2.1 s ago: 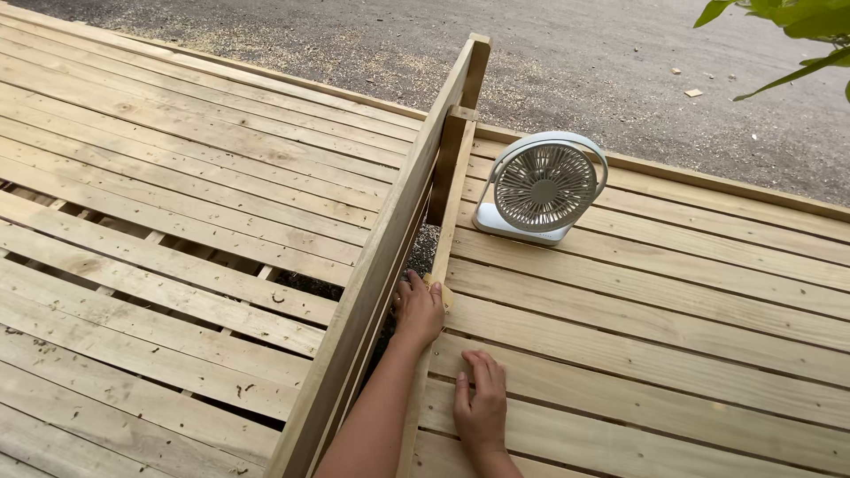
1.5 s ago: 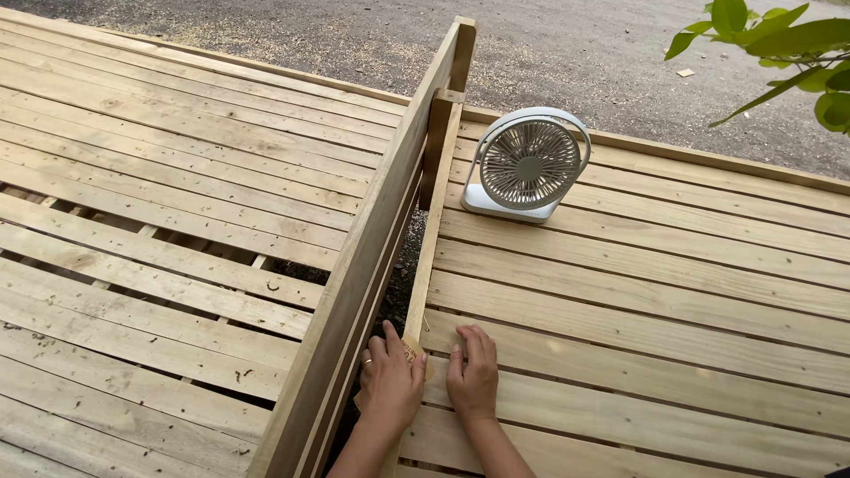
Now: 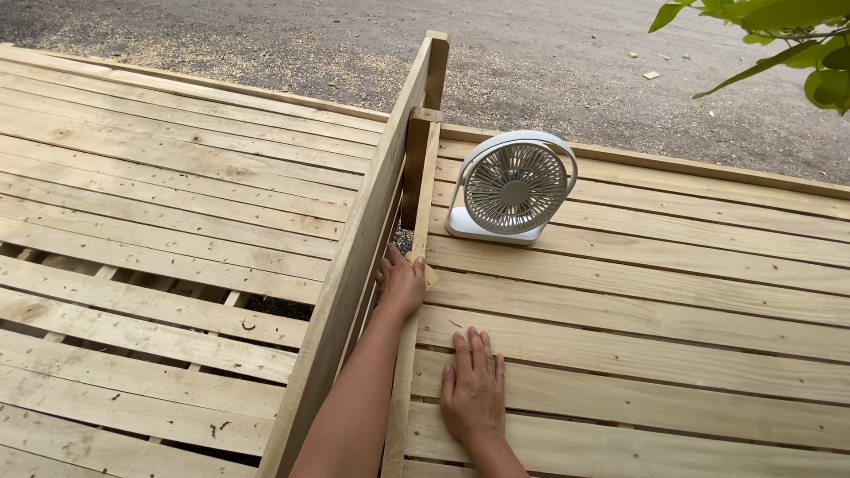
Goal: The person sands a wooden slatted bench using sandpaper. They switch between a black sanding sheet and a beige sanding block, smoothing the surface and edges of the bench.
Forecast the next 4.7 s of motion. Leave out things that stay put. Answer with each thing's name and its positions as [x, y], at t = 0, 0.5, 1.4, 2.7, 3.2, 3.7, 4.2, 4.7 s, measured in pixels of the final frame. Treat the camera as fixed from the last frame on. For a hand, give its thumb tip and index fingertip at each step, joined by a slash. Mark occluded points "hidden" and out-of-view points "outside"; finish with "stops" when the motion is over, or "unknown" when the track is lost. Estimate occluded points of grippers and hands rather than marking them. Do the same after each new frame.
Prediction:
sandpaper sheet with beige back and black grit: [426, 274] [398, 305] [410, 313] [486, 349] [489, 349] [487, 349] [489, 350] [460, 358]
left hand: [422, 257]/[384, 243] [424, 310]/[387, 284] [360, 330]/[414, 322] [414, 339]/[429, 361] [415, 340]/[443, 348] [413, 342]/[439, 350] [418, 342]/[431, 359] [430, 374]/[436, 337]
right hand: [449, 365]/[459, 332] [477, 356]/[478, 327] [438, 323]/[434, 317] [429, 358]/[423, 357] [428, 363]/[420, 360] [425, 363]/[419, 361] [427, 363]/[424, 362] [477, 349]/[476, 336]

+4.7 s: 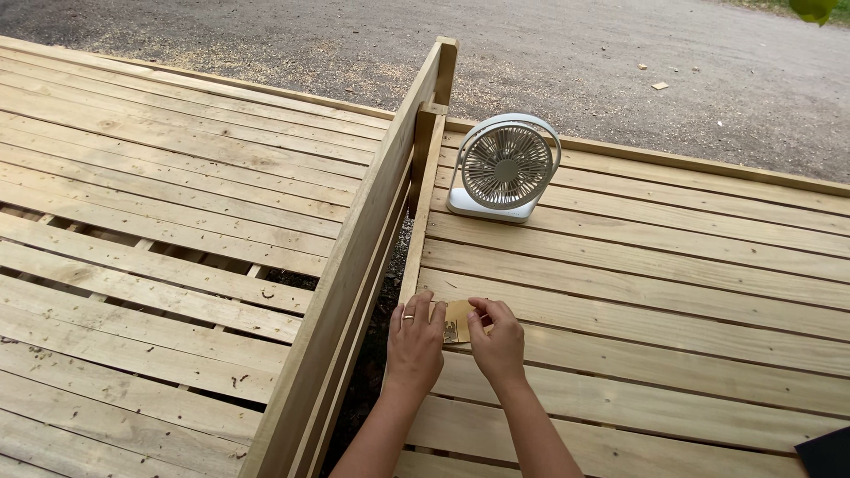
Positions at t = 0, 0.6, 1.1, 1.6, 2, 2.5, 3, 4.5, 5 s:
sandpaper sheet with beige back and black grit: [456, 321] [427, 324] [476, 320] [433, 292] [396, 328] [403, 324] [406, 326] [411, 291] [415, 285]
left hand: [429, 335]/[435, 303] [495, 333]/[481, 286] [486, 339]/[467, 287] [428, 289]/[398, 266] [397, 326]/[359, 319] [400, 318]/[371, 312] [391, 316]/[376, 307] [405, 280]/[378, 283] [406, 273]/[376, 270]
right hand: [471, 312]/[471, 302] [498, 330]/[504, 305] [492, 330]/[499, 307] [475, 315]/[477, 299] [452, 323]/[454, 304] [450, 327]/[449, 310] [408, 325]/[407, 340] [457, 336]/[465, 318] [442, 343]/[460, 316]

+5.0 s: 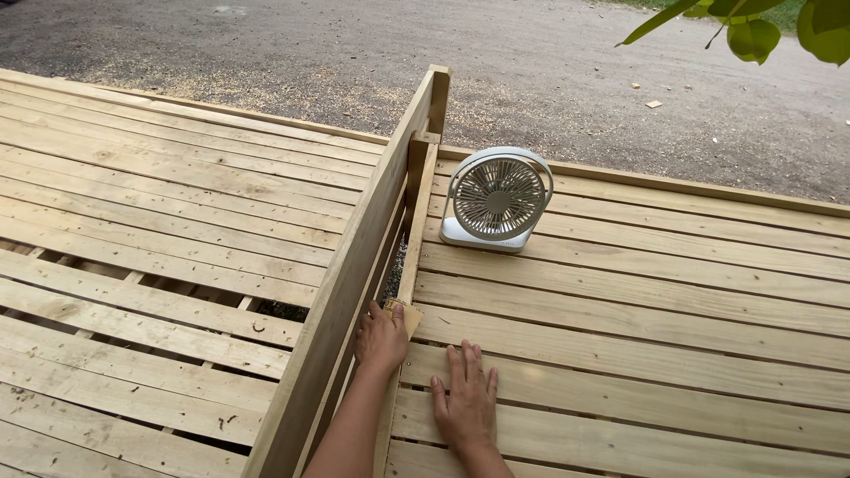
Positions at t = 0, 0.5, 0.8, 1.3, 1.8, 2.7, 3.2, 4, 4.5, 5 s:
sandpaper sheet with beige back and black grit: [408, 316] [398, 338] [397, 343] [399, 341] [410, 340] [453, 344] [392, 357] [415, 345] [425, 334] [424, 332]
left hand: [398, 304]/[368, 301] [390, 328]/[363, 330] [388, 334]/[361, 335] [383, 325]/[351, 322] [399, 321]/[381, 319] [386, 347]/[392, 346] [380, 357]/[394, 349] [379, 355]/[392, 348] stops
right hand: [436, 379]/[454, 348] [436, 376]/[452, 347] [435, 374]/[452, 345] [457, 356]/[463, 324] [418, 394]/[400, 349] [463, 338]/[450, 348] [402, 372]/[406, 336] [415, 348]/[417, 327] [422, 336]/[428, 314] [423, 336]/[429, 316]

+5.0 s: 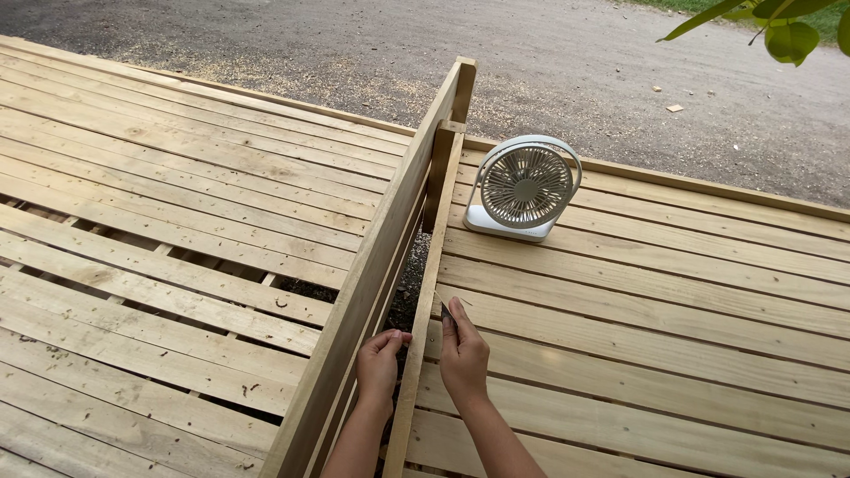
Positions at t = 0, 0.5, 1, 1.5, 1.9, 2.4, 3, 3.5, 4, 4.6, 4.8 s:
sandpaper sheet with beige back and black grit: [446, 316] [440, 319] [435, 325] [430, 300] [426, 302] [428, 272] [429, 303] [420, 295] [416, 296] [442, 257] [432, 269]
left hand: [398, 332]/[409, 336] [393, 337]/[402, 343] [397, 341]/[379, 337] [395, 349]/[377, 344] stops
right hand: [446, 319]/[451, 301] [440, 324]/[446, 304] [412, 339]/[417, 312] [416, 313]/[418, 288] [415, 323]/[414, 301] [423, 293]/[425, 273] [415, 318]/[414, 297] [415, 322]/[416, 299] [453, 327]/[447, 281] [463, 270]/[461, 253] [430, 284]/[433, 269]

